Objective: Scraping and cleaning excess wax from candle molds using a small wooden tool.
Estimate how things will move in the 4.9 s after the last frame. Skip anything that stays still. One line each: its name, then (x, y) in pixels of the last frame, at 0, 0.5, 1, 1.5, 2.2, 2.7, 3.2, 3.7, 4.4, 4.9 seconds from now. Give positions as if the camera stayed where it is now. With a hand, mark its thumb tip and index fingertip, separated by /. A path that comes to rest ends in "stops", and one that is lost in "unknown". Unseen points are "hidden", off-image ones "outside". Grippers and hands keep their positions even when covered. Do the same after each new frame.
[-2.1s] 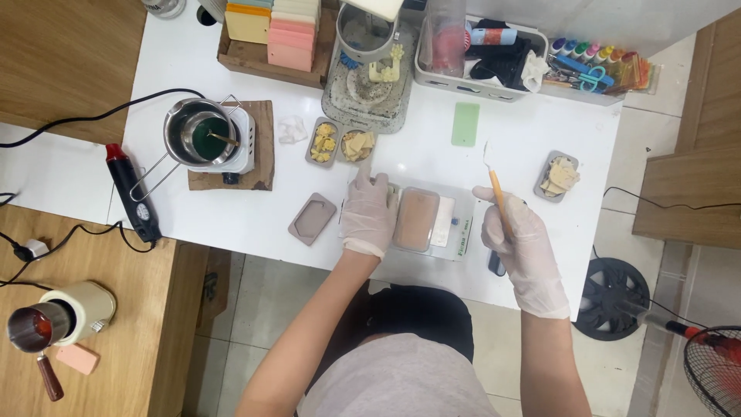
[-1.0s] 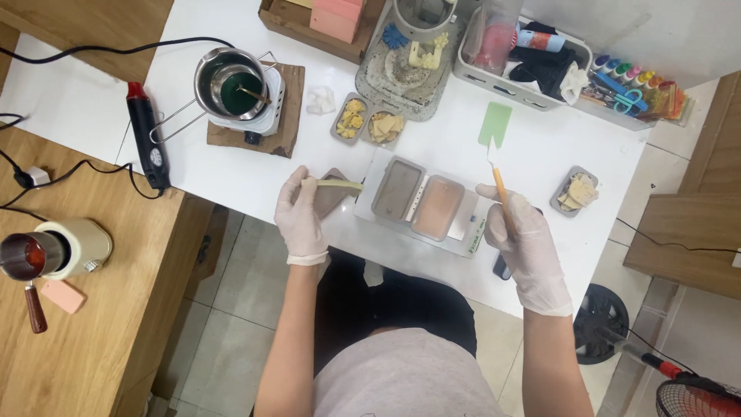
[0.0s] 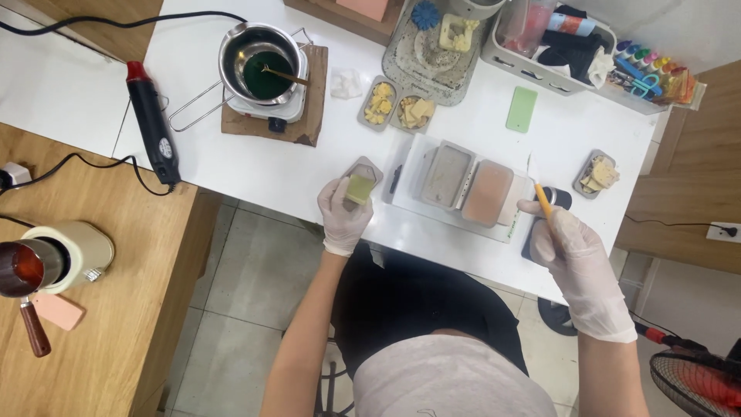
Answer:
palette knife with wooden handle: (542, 199) (525, 200) (527, 208) (532, 207) (525, 207) (511, 209) (438, 207) (414, 217) (359, 215) (355, 203)
small grey silicone mold: (364, 176) (364, 176) (364, 176) (364, 176) (364, 176) (364, 176) (364, 176) (364, 176) (364, 176) (343, 183)
left hand: (365, 198)/(346, 178) (358, 203)/(327, 174) (369, 181)/(355, 146) (344, 180)/(333, 151) (379, 196)/(361, 154) (352, 178)/(388, 175) (342, 194)/(401, 186) (329, 202)/(390, 196) (345, 220)/(301, 179) (347, 207)/(320, 170)
right hand: (558, 207)/(521, 208) (540, 210)/(507, 211) (541, 217)/(508, 217) (546, 216)/(511, 215) (540, 216)/(504, 216) (529, 216)/(487, 218) (454, 219)/(434, 205) (429, 233)/(417, 208) (367, 234)/(362, 205) (358, 218)/(355, 191)

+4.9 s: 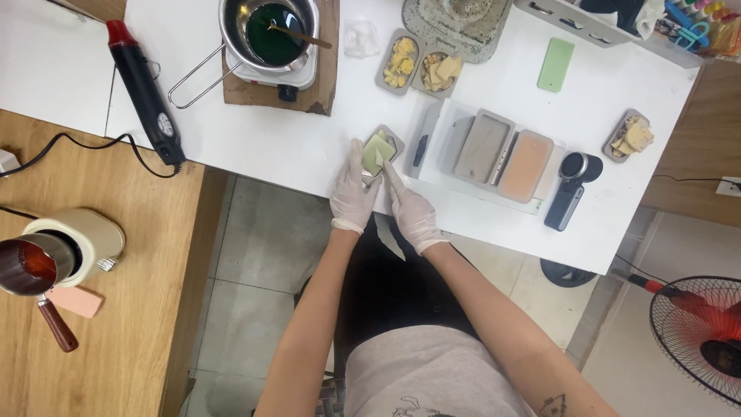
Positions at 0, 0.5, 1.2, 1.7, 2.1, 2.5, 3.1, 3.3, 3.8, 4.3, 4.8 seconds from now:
palette knife with wooden handle: (388, 175) (402, 188) (386, 165) (383, 172) (397, 184) (409, 199) (395, 213) (398, 210) stops
pale green wax slab: (376, 152) (373, 155) (365, 145) (362, 145) (361, 150) (364, 159) (378, 173) stops
small grey silicone mold: (377, 154) (375, 156) (368, 149) (364, 149) (363, 153) (366, 160) (376, 172) stops
left hand: (379, 179)/(352, 140) (368, 178)/(345, 136) (389, 164)/(335, 121) (380, 177)/(339, 115) (376, 185)/(341, 117) (363, 194)/(341, 131) (367, 203)/(334, 179) (371, 204)/(334, 180) (376, 207)/(336, 184) (377, 207)/(336, 186) (362, 204)/(336, 194)
right hand: (392, 190)/(387, 161) (404, 201)/(403, 180) (393, 174)/(391, 166) (389, 178)/(387, 173) (402, 192)/(400, 182) (411, 207)/(409, 188) (401, 220)/(387, 194) (406, 221)/(393, 194) (415, 226)/(394, 195) (423, 227)/(404, 196) (413, 222)/(400, 199)

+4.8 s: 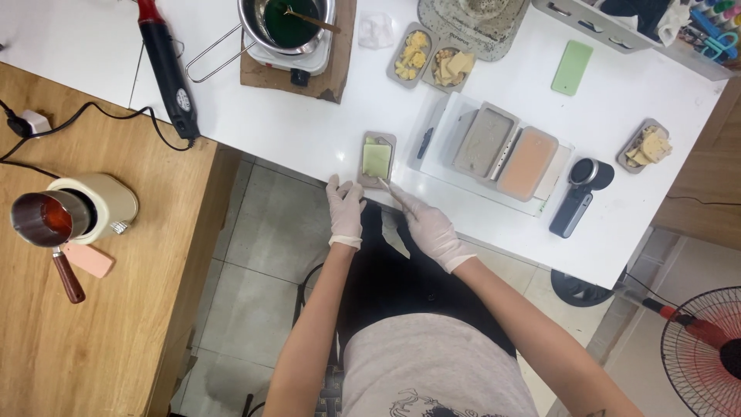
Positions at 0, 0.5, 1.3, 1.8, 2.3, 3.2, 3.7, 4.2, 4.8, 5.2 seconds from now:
palette knife with wooden handle: (395, 196) (383, 199) (402, 196) (386, 197) (389, 187) (393, 181) (385, 186) (383, 186) (388, 188) (382, 190)
left hand: (358, 189)/(334, 177) (353, 188)/(337, 181) (338, 188)/(359, 182) (358, 183)/(370, 173) (364, 188)/(371, 176) (355, 182)/(374, 175) (357, 181)/(371, 178) (355, 186)/(365, 183) (342, 184)/(352, 187) (350, 181)/(366, 185)
right hand: (405, 209)/(393, 185) (392, 209)/(380, 185) (410, 207)/(400, 185) (400, 215)/(387, 185) (406, 213)/(394, 177) (411, 201)/(395, 170) (405, 207)/(386, 175) (397, 204)/(381, 176) (392, 199)/(386, 176) (394, 207)/(381, 178)

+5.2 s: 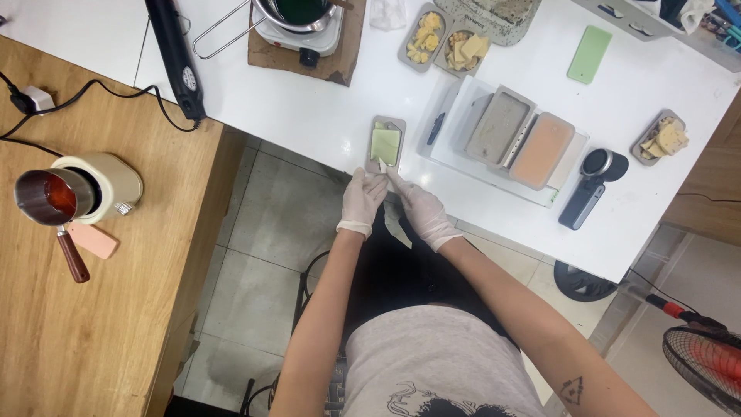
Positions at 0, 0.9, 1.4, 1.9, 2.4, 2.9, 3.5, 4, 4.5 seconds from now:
palette knife with wooden handle: (391, 178) (394, 185) (408, 184) (411, 186) (448, 188) (448, 194) (486, 150) (483, 159) (496, 224)
left hand: (358, 170)/(374, 175) (361, 170)/(376, 169) (354, 173)/(371, 167) (380, 174)/(392, 169) (334, 183)/(415, 162) (375, 155)/(427, 135) (389, 145)/(430, 109) (468, 149)/(473, 125) (506, 222)/(507, 198)
right hand: (403, 196)/(391, 167) (412, 204)/(395, 176) (417, 200)/(409, 174) (431, 208)/(412, 179) (456, 202)/(449, 173) (479, 186)/(437, 162) (502, 173)/(492, 129) (500, 176)/(495, 115) (532, 160)/(548, 107)

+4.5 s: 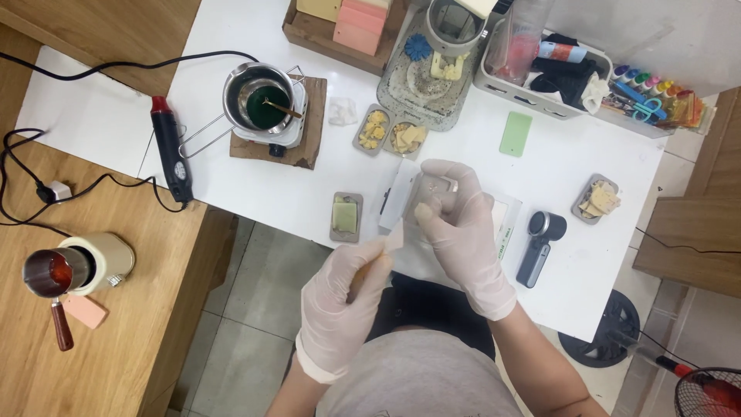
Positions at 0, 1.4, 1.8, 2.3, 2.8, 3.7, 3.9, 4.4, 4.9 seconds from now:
palette knife with wooden handle: (373, 264) (406, 274) (399, 263) (387, 255) (414, 273) (409, 265) stops
left hand: (382, 262)/(380, 242) (405, 291)/(404, 248) (397, 281)/(396, 241) (389, 272)/(385, 231) (414, 283)/(411, 247) (408, 275)/(409, 239) (406, 276)/(404, 238) stops
right hand: (419, 212)/(428, 169) (427, 234)/(465, 212) (431, 235)/(471, 220) (429, 235)/(471, 227) (465, 206)/(448, 208) (420, 250)/(422, 216) (419, 242)/(423, 218) (429, 235)/(428, 221) (426, 235)/(435, 222)

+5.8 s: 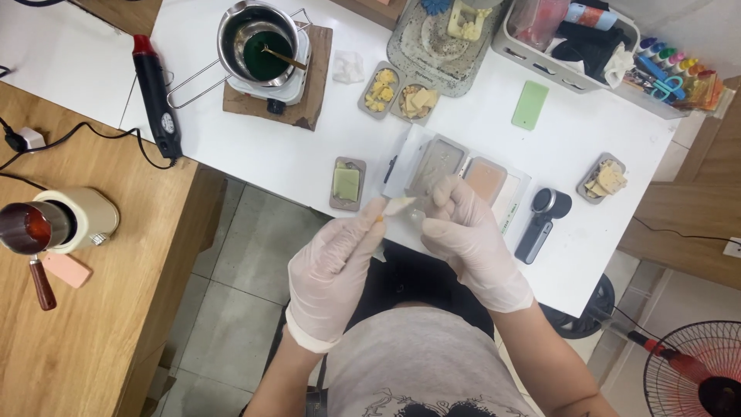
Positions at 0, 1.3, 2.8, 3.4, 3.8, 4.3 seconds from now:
palette knife with wooden handle: (380, 218) (335, 211) (339, 213) (357, 237) (355, 239) (376, 244)
left hand: (383, 233)/(379, 199) (336, 209)/(337, 214) (342, 219)/(338, 215) (365, 246)/(360, 229) (363, 250)/(357, 232) (382, 256)/(372, 236)
right hand: (426, 224)/(440, 208) (423, 219)/(428, 237) (420, 210)/(414, 220) (396, 211)/(401, 218) (404, 212)/(416, 217) (435, 224)/(445, 250)

